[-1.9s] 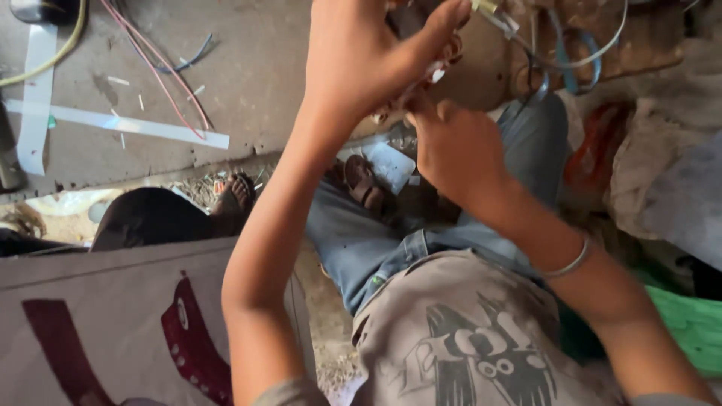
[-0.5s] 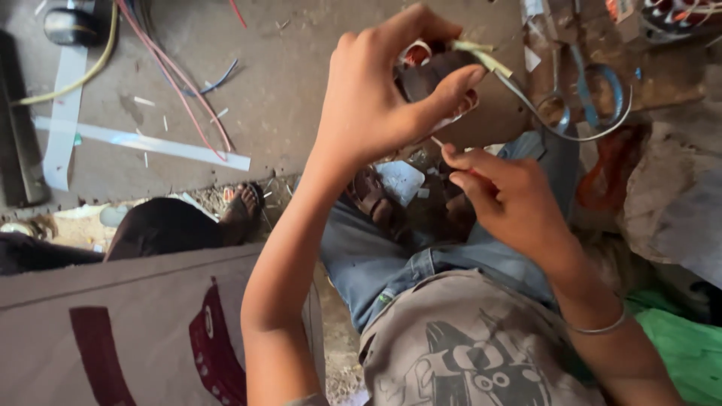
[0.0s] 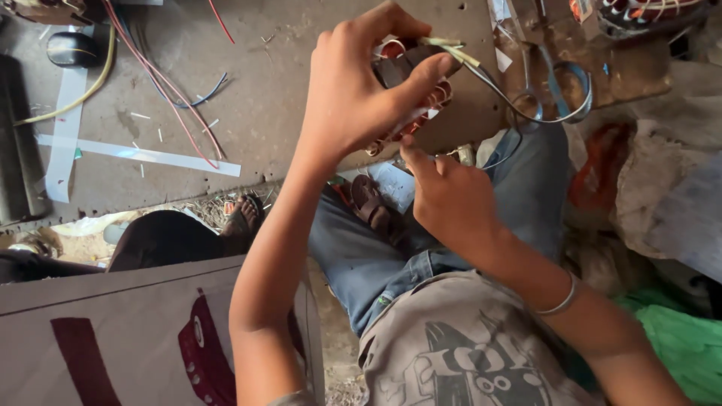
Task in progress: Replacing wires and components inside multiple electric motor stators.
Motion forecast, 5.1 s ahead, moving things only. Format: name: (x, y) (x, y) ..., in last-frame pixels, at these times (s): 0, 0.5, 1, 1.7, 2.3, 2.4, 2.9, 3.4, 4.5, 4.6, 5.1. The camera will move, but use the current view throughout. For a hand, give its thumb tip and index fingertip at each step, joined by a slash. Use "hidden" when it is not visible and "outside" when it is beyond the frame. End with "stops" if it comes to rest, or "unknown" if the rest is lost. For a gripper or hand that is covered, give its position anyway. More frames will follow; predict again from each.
stator with green and white leads: (406, 90) (407, 80) (393, 95) (392, 93) (390, 77) (379, 103) (375, 109) (371, 111) (370, 106) (368, 106) (374, 122)
small red-handled screwdriver: (435, 167) (427, 166) (421, 165) (414, 171) (407, 177) (406, 178) (425, 172) (426, 169) hidden hidden hidden
left hand: (447, 65)/(419, 35) (428, 59)/(413, 28) (423, 66)/(404, 42) (418, 63)/(401, 42) (406, 43)/(394, 40) (393, 71)/(384, 45) (383, 88)/(377, 58) (380, 89)/(374, 60) (372, 80)/(361, 65) (370, 79)/(360, 64) (378, 103)/(369, 78)
right hand: (417, 170)/(405, 141) (398, 151)/(397, 131) (424, 185)/(416, 150) (409, 175)/(392, 147) (406, 175)/(398, 153) (418, 191)/(403, 161) (414, 174)/(402, 154) (419, 176)/(398, 154) (392, 173)/(374, 140) (389, 168)/(373, 142) (398, 185)/(393, 162)

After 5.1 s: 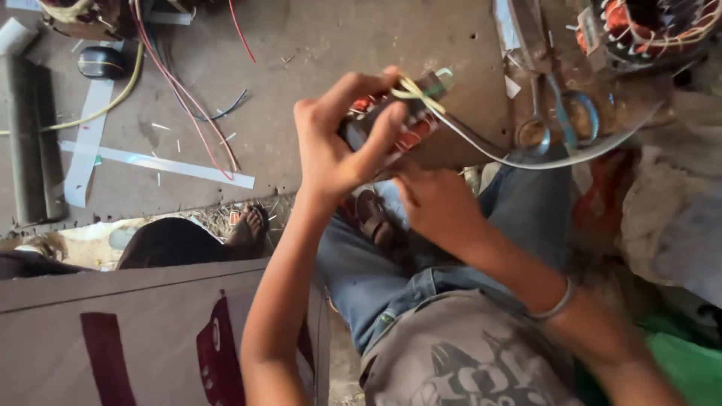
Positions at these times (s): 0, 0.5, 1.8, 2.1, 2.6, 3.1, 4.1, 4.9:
stator with green and white leads: (389, 122) (396, 70) hidden outside outside outside outside hidden
small red-handled screwdriver: hidden (555, 246) (588, 230) (527, 208) (48, 10) (60, 9) stops
left hand: (394, 104)/(386, 80) (461, 137)/(469, 48) unknown
right hand: (407, 187)/(403, 164) (532, 244)/(544, 218) (555, 228)/(571, 204) (496, 210)/(504, 188) (541, 210)/(551, 191) (535, 214)/(542, 199) outside (464, 24)/outside

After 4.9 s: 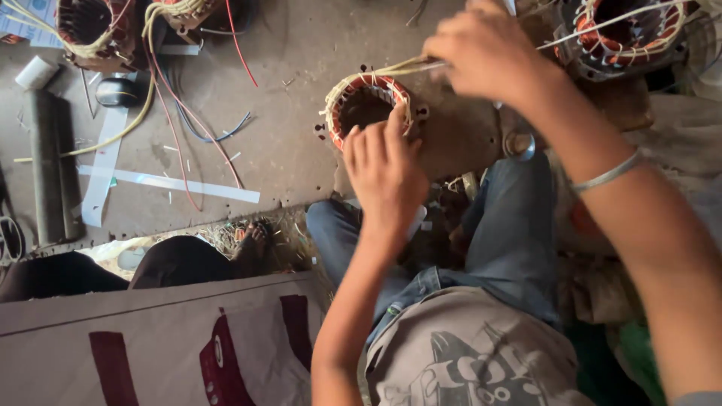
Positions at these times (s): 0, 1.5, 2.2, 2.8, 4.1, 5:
stator with white and grey leads: (370, 113) (373, 115) (382, 113) (378, 115) (380, 126) (380, 126)
large blue-handled scissors: (513, 130) (513, 130) (513, 130) (513, 130) (513, 130) (534, 153)
left hand: (419, 145)/(396, 108) (457, 167)/(446, 94) (453, 157)/(466, 136) (420, 149)/(423, 133) (480, 158)/(432, 133) (456, 196)/(455, 169)
right hand: (440, 73)/(427, 39) (507, 214)/(484, 215) (469, 130)/(477, 126) (449, 151)/(453, 135) (485, 216)/(503, 213) (528, 209)/(544, 173)

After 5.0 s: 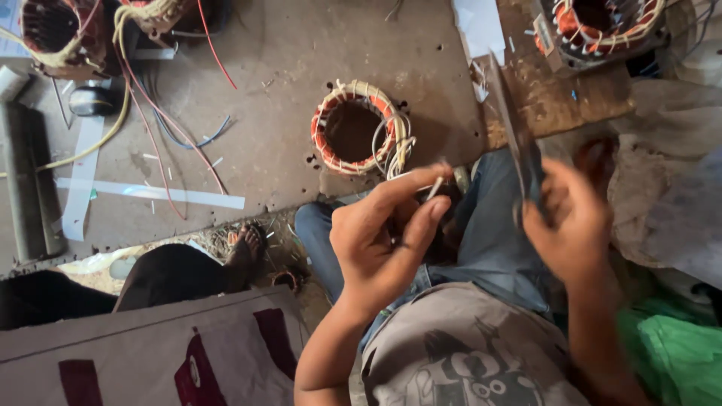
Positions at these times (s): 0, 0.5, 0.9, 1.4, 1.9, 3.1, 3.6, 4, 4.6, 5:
large blue-handled scissors: (521, 147) (513, 237) (484, 250) (506, 233) (492, 212) (504, 203) (514, 222) (500, 206) (503, 197) (494, 197)
left hand: (438, 203)/(435, 175) (437, 221)/(437, 159) (437, 199)/(425, 156) (437, 207)/(436, 194) (438, 214)/(439, 199) (443, 203)/(445, 205) (440, 181)/(429, 172) (418, 172)/(421, 158) (439, 178)/(446, 179) (447, 175)/(446, 191)
right hand: (517, 205)/(533, 167) (493, 300)/(502, 247) (463, 299)/(502, 238) (475, 263)/(525, 222) (468, 236)/(509, 202) (507, 206)/(528, 187) (489, 237)/(532, 207) (483, 224)/(522, 197) (499, 201)/(520, 186) (484, 201)/(517, 173)

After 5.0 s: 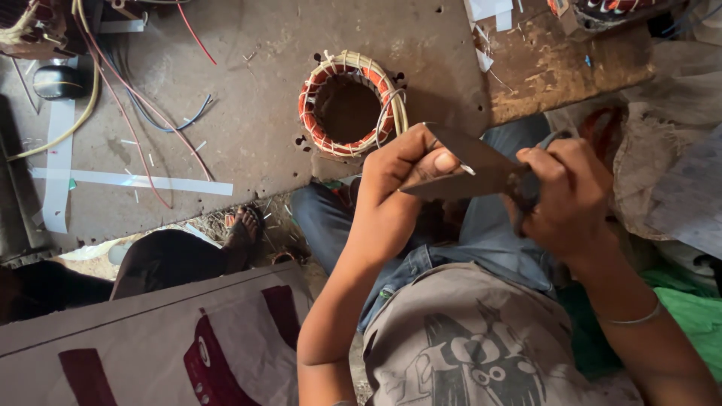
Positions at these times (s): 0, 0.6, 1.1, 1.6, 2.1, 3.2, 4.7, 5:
stator with white and grey leads: (347, 105) (347, 105) (347, 105) (347, 105) (249, 97) (183, 94) stops
stator with blue leads and dark base: (618, 9) (618, 9) (618, 9) (618, 9) (618, 9) (354, 105) (341, 114) (341, 114)
large blue-handled scissors: (502, 177) (511, 174) (501, 179) (566, 140) (534, 179) (547, 183) (536, 203) (583, 176)
left hand: (452, 154)/(451, 172) (455, 151)/(461, 166) (449, 149)/(450, 174) (435, 173)/(429, 147) (276, 103)/(270, 111) (413, 131)/(377, 92) (502, 195)/(508, 182) (488, 185)/(489, 163)
right hand: (491, 181)/(527, 150) (525, 171)/(533, 159) (505, 175)/(529, 157) (517, 171)/(557, 167) (508, 209)/(530, 205) (515, 211)/(534, 206) (500, 219)/(556, 193) (527, 195)/(567, 195)

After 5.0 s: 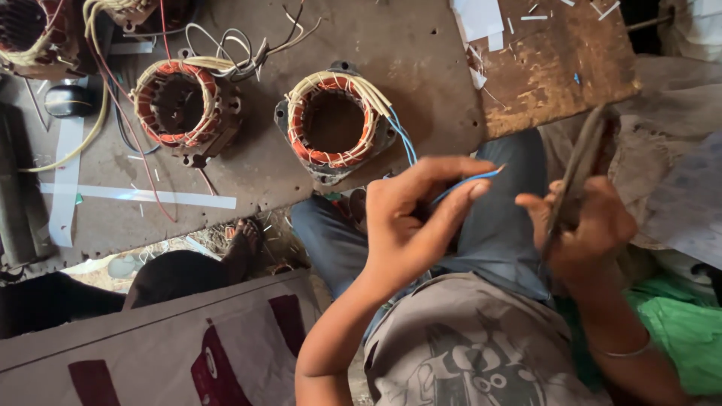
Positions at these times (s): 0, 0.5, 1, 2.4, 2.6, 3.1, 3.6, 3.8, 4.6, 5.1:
large blue-handled scissors: (573, 180) (514, 202) (507, 197) (587, 197) (635, 218) (580, 245) (601, 195) (594, 194) (579, 192) (569, 197)
left hand: (478, 189)/(479, 168) (459, 191)/(458, 197) (420, 151)/(388, 128) (436, 154)/(463, 106) (445, 140)/(456, 117) (495, 150)/(484, 107) (81, 220)/(78, 204) (69, 222)/(83, 221) unknown
right hand: (520, 200)/(558, 200) (493, 214)/(537, 182) (478, 217)/(523, 187) (533, 222)/(566, 216) (565, 226)/(597, 226) (532, 249)/(565, 238) (531, 234)/(562, 217) (531, 234)/(559, 216) (522, 234)/(552, 217) (514, 236)/(545, 218)

